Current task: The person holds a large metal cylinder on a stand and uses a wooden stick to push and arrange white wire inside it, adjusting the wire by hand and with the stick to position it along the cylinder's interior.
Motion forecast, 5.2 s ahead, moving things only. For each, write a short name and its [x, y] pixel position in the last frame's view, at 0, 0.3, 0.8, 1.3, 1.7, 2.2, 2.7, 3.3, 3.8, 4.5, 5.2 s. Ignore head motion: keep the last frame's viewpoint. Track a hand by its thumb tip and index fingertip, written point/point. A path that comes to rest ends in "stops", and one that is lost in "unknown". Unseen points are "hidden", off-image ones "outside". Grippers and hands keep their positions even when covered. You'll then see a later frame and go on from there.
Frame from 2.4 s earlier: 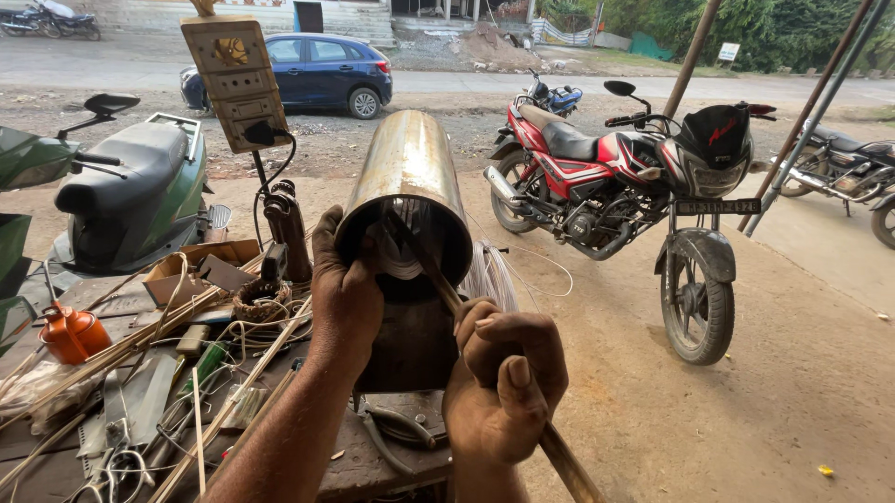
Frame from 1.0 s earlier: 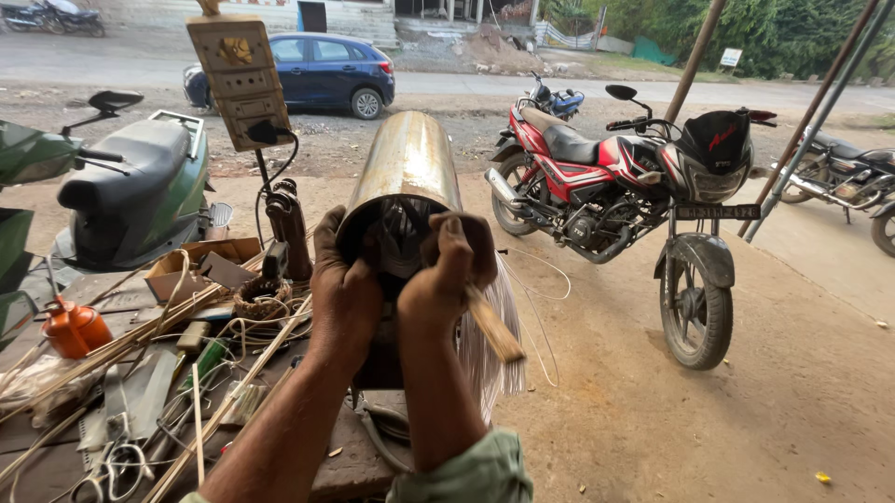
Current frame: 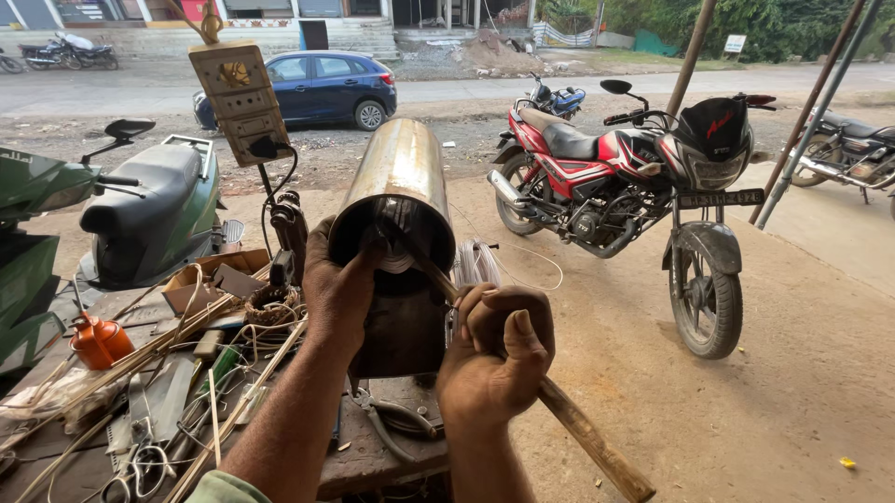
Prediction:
long wooden stick: [498, 342] [505, 356] [505, 348] [484, 317] [460, 298] [460, 306] [461, 300] [463, 310] [482, 365] [474, 336] [490, 326]
left hand: [378, 239]/[352, 216] [379, 238]/[347, 223] [375, 234]/[344, 223] [377, 235]/[342, 217] [375, 230]/[346, 220] [374, 229]/[345, 223] [368, 224]/[342, 222] [363, 222]/[348, 225] [373, 229]/[346, 223] stops
right hand: [516, 315]/[487, 305] [517, 329]/[494, 314] [533, 339]/[502, 320] [496, 289]/[482, 275] [453, 258]/[442, 242] [455, 267]/[446, 246] [448, 263]/[440, 250] [460, 279]/[450, 272] [516, 355]/[486, 334] [488, 299]/[468, 294] [512, 304]/[493, 294]

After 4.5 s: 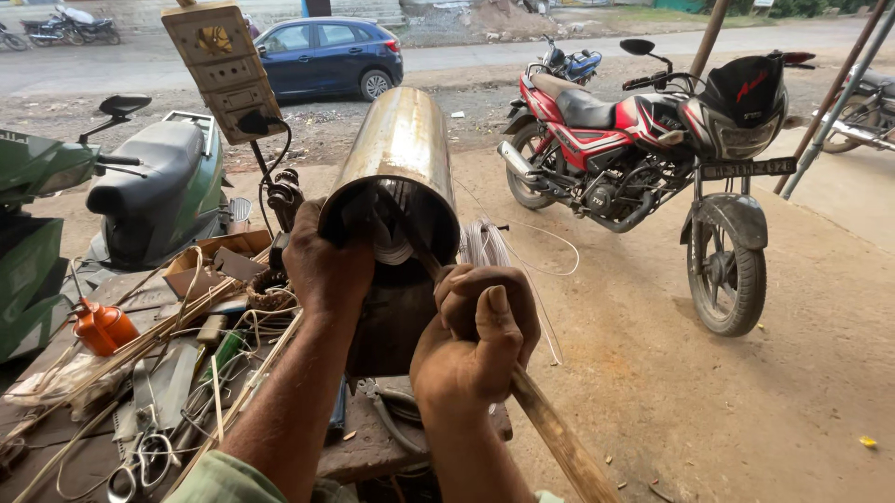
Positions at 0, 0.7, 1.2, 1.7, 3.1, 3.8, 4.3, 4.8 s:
long wooden stick: [482, 333] [501, 320] [495, 332] [488, 336] [499, 315] [499, 362] [499, 342] [504, 350]
right hand: [499, 291]/[476, 285] [526, 295]/[504, 283] [534, 313]/[498, 296] [516, 316]/[490, 299] [536, 267]/[493, 283] [537, 342]/[494, 333] [527, 308]/[483, 304] [528, 330]/[491, 311]

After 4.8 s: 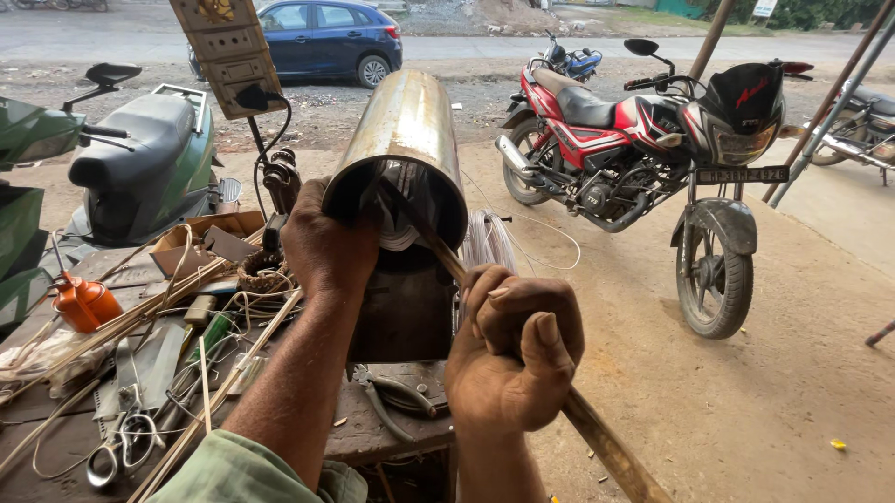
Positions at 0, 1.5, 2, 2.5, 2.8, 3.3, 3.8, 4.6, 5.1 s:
long wooden stick: [517, 342] [480, 276] [525, 305] [456, 239] [513, 319] [512, 306] [521, 278] [539, 287] [467, 253]
right hand: [544, 323]/[504, 302] [507, 220]/[471, 221] [560, 261]/[508, 269] [458, 176]/[435, 192] [572, 295]/[517, 282] [559, 255]/[502, 287] [564, 232]/[509, 260] [583, 229]/[534, 265] [456, 183]/[430, 227]

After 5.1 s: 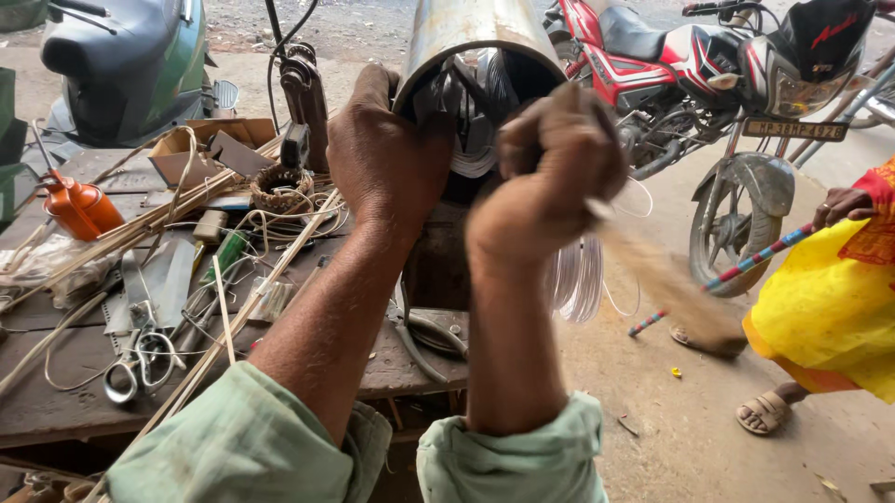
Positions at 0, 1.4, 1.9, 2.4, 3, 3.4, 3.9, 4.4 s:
long wooden stick: [573, 189] [598, 358] [643, 317] [647, 325] [666, 384] [809, 414] [736, 405] [822, 414]
left hand: [443, 108]/[407, 103] [442, 226]/[382, 119] [413, 231]/[380, 127] [423, 226]/[382, 126] [427, 224]/[382, 120] [411, 195]/[364, 114] [419, 114]/[416, 20] [471, 60]/[505, 39]
right hand: [578, 95]/[527, 151] [605, 402]/[534, 366] [669, 289]/[591, 263] [695, 329]/[601, 295] [717, 387]/[596, 359] outside outside outside

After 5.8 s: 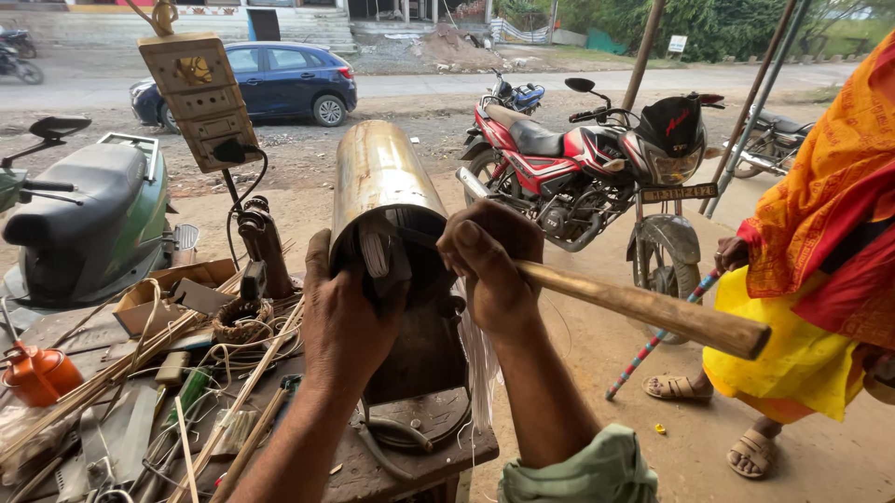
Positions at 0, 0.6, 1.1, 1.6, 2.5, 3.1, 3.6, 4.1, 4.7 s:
long wooden stick: [538, 275] [555, 313] [561, 280] [489, 220] [507, 231] [521, 238] [557, 351] [550, 271] [512, 267]
large metal cylinder with white wire windings: [387, 204] [390, 205] [387, 202] [382, 202] [364, 237] [383, 198] stops
left hand: [399, 285]/[364, 254] [385, 277]/[371, 249] [387, 274]/[364, 256] [386, 284]/[367, 274] [340, 286]/[345, 266] [386, 306]/[352, 268] [412, 309]/[375, 257] [400, 315]/[374, 266] [403, 324]/[372, 268]
right hand: [469, 226]/[453, 246] [500, 246]/[479, 281] [508, 225]/[476, 237] [413, 181]/[409, 225] unknown

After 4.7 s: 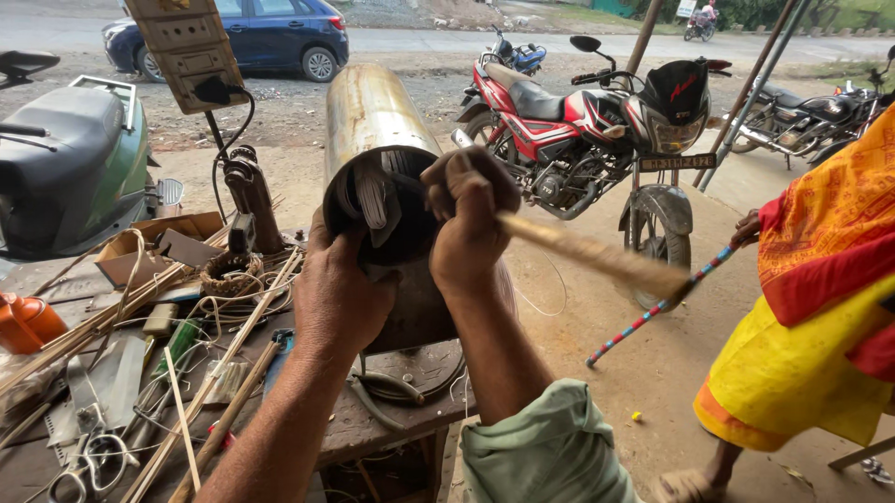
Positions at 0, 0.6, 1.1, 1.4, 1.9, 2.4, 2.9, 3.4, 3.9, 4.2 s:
long wooden stick: [510, 224] [549, 290] [568, 264] [520, 244] [509, 241] [537, 255] [551, 267] [497, 248] [559, 191] [530, 338]
right hand: [465, 160]/[439, 183] [465, 222]/[449, 252] [521, 181]/[494, 188] [489, 166]/[467, 167] [504, 161]/[458, 176] [496, 155]/[448, 204] [525, 187]/[498, 206] [473, 164]/[441, 199] [492, 128]/[479, 186] [480, 263]/[462, 276]

